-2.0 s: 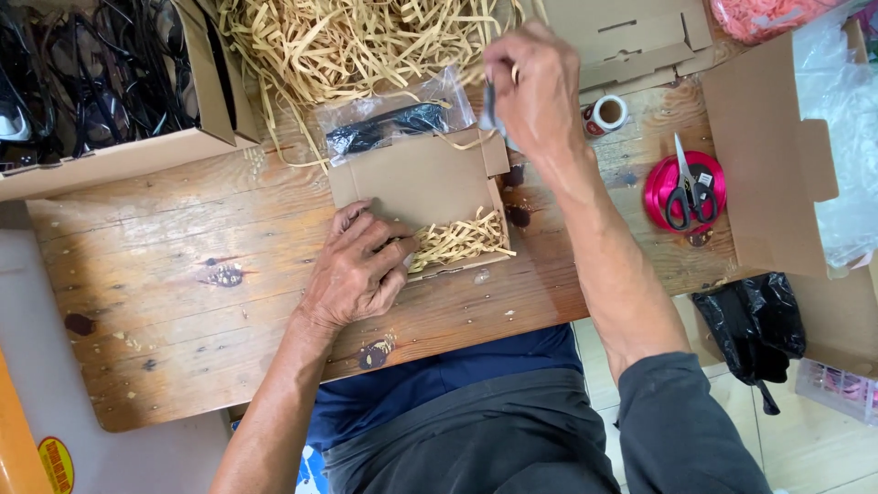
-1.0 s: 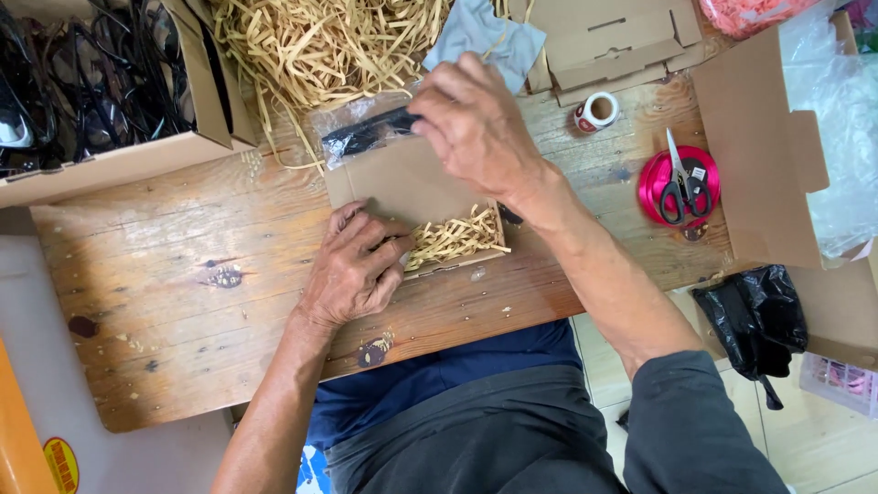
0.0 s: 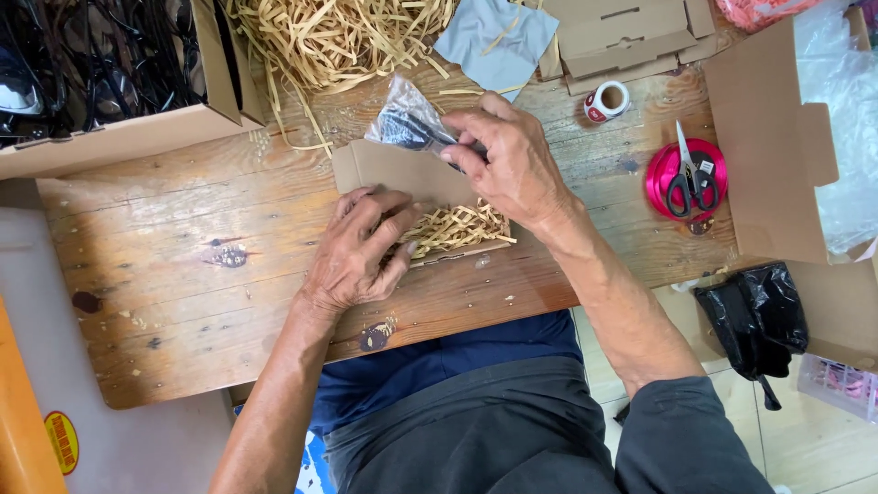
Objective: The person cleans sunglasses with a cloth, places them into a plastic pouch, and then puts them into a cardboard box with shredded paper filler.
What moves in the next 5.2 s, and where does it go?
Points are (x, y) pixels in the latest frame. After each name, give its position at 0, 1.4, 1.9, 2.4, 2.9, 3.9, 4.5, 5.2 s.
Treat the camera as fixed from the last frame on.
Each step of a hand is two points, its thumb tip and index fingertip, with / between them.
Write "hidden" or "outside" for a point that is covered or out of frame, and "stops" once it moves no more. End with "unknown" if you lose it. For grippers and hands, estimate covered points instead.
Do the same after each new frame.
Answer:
black sunglasses in a clear plastic pouch: (423, 134) (409, 225) (418, 246) (424, 253) (424, 247) (463, 258) stops
small brown cardboard box with shredded paper filler: (425, 206) (418, 214) (425, 216) (430, 222) (434, 221) (444, 229) stops
left hand: (415, 242)/(422, 217) (423, 264)/(389, 180) (424, 265)/(405, 220) (427, 293)/(396, 217) (430, 296)/(397, 206) (433, 288)/(430, 244) (423, 276)/(428, 253) (419, 271)/(426, 246)
right hand: (449, 151)/(445, 133) (449, 225)/(432, 219) (460, 264)/(445, 252) (467, 268)/(450, 246) (461, 240)/(445, 238) (460, 288)/(502, 246) (496, 261)/(514, 232) (491, 275)/(499, 257)

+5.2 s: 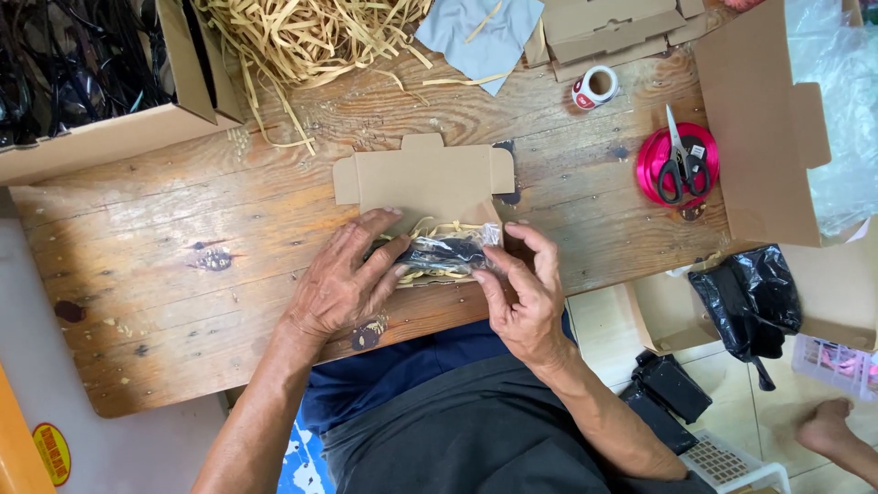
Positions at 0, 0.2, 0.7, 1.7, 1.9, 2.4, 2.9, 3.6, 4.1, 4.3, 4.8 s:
black sunglasses in a clear plastic pouch: (443, 252) (444, 251) (441, 252) (438, 249) (439, 247) (438, 253) (439, 253) (434, 255) (439, 253) (437, 258) (420, 261)
left hand: (406, 269)/(412, 242) (405, 265)/(413, 242) (406, 265)/(413, 243) (409, 270)/(400, 237) (405, 265)/(401, 237) (405, 265)/(410, 248) (403, 261)/(414, 245) (403, 260)/(411, 250) (404, 263)/(416, 249) (406, 264)/(417, 249) (412, 286)/(411, 228)
right hand: (480, 270)/(487, 251) (490, 273)/(499, 247) (479, 265)/(476, 247) (487, 245)/(489, 228) (471, 265)/(474, 235) (475, 284)/(467, 260) (482, 260)/(474, 259) (477, 264)/(470, 258) (482, 261)/(479, 237) (451, 290)/(464, 227) (429, 295)/(434, 240)

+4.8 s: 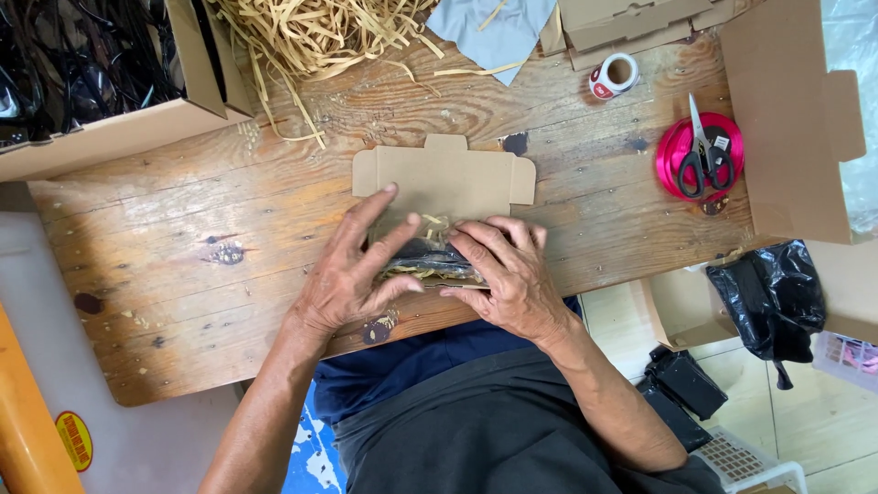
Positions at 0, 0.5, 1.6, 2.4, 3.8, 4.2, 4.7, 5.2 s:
black sunglasses in a clear plastic pouch: (431, 257) (425, 254) (434, 262) (444, 267) stops
small brown cardboard box with shredded paper filler: (438, 224) (438, 230) (444, 237) (443, 237) (443, 233) (439, 237) (437, 239) (438, 248)
left hand: (423, 283)/(422, 224) (395, 261)/(389, 225) (389, 269)/(403, 260) (419, 295)/(419, 249) stops
right hand: (440, 291)/(445, 236) (467, 272)/(447, 241) (448, 296)/(443, 250) (454, 303)/(461, 236) (527, 219)/(517, 208) (519, 190)/(520, 155) (527, 181)/(532, 158) (502, 220)/(499, 172)

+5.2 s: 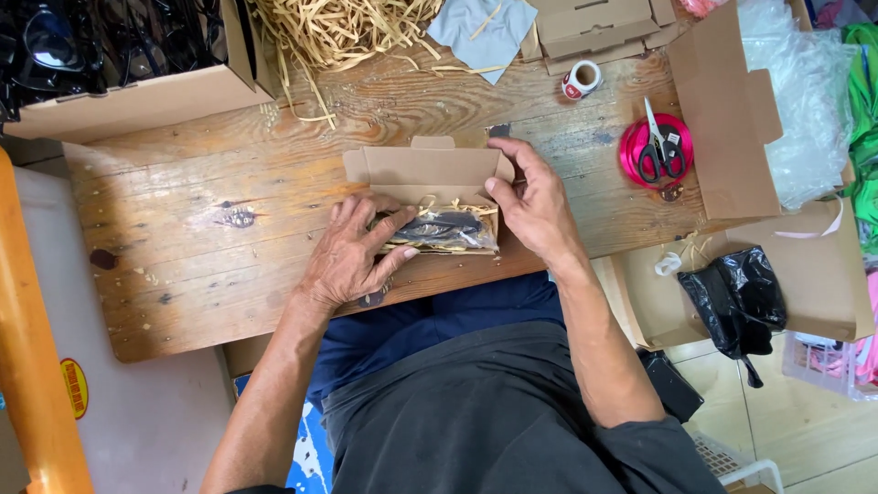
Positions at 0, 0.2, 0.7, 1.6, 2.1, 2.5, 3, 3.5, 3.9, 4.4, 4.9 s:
black sunglasses in a clear plastic pouch: (439, 229) (441, 229) (433, 231) (437, 224) (438, 220) (440, 211) (441, 208) (441, 217) (443, 224) stops
left hand: (413, 251)/(413, 217) (414, 251)/(418, 213) (413, 252)/(397, 214) (417, 248)/(371, 190) (417, 239)/(362, 172) (421, 240)/(357, 172) (414, 241)/(358, 186) (421, 237)/(404, 203) (456, 230)/(403, 177) (451, 227)/(401, 176) (445, 232)/(399, 187)
right hand: (488, 187)/(485, 145) (484, 196)/(491, 146) (496, 216)/(507, 171) (491, 230)/(516, 171) (467, 260)/(534, 165) (472, 244)/(536, 161) (499, 233)/(530, 159) (507, 216)/(503, 191) (505, 234)/(504, 203) (486, 247)/(504, 201) (490, 232)/(501, 204)

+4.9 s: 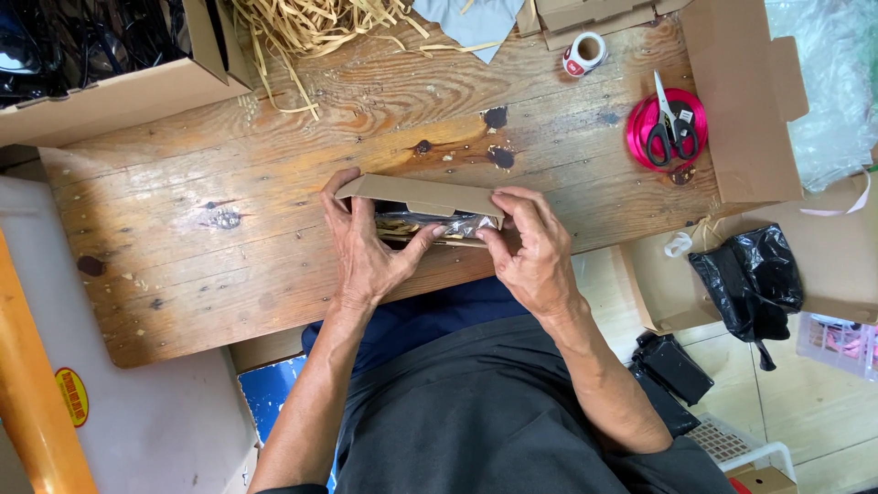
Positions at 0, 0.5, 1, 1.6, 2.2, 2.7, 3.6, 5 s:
left hand: (437, 228)/(385, 182) (358, 210)/(339, 217) (360, 206)/(344, 216) (362, 210)/(333, 206) (355, 213)/(339, 208) (350, 227)/(364, 196) (357, 226)/(367, 204) (406, 258)/(386, 232)
right hand: (484, 227)/(494, 198) (481, 218)/(490, 198) (480, 214)/(490, 197) (484, 212)/(491, 194) (485, 209)/(489, 186) (491, 217)/(488, 199) (492, 244)/(486, 209) (469, 239)/(475, 214)

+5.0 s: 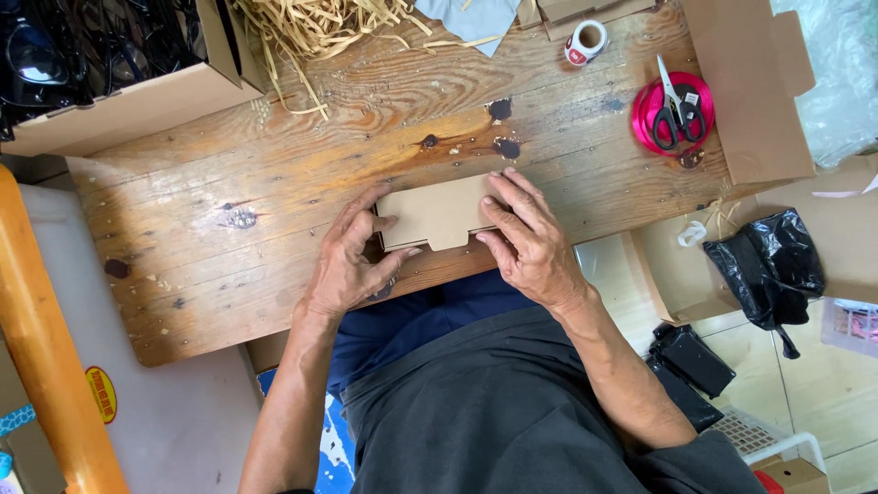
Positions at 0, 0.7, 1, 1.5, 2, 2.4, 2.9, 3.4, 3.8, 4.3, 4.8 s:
light grey cleaning cloth: (469, 16) (469, 16) (469, 16) (469, 16) (469, 16) (469, 16) (469, 16) (469, 16) (469, 16) outside outside
small brown cardboard box with shredded paper filler: (439, 213) (439, 205) (438, 203) (440, 203) (440, 203) (439, 200) (434, 198) (422, 146) (425, 150) (436, 162) (436, 160)
left hand: (416, 249)/(396, 224) (414, 241)/(388, 212) (415, 243)/(387, 209) (415, 243)/(389, 210) (415, 239)/(398, 215) (422, 235)/(405, 217) (427, 223)/(406, 208) (423, 178)/(391, 151) (413, 185)/(386, 166) (421, 200)/(388, 174) (419, 197)/(386, 172)
right hand: (477, 227)/(482, 202) (452, 229)/(452, 215) (449, 220)/(450, 214) (448, 220)/(449, 224) (461, 223)/(452, 224) (436, 229)/(451, 221) (426, 200)/(430, 161) (406, 140)/(409, 92) (459, 158)/(462, 108) (474, 22)/(472, 18) outside

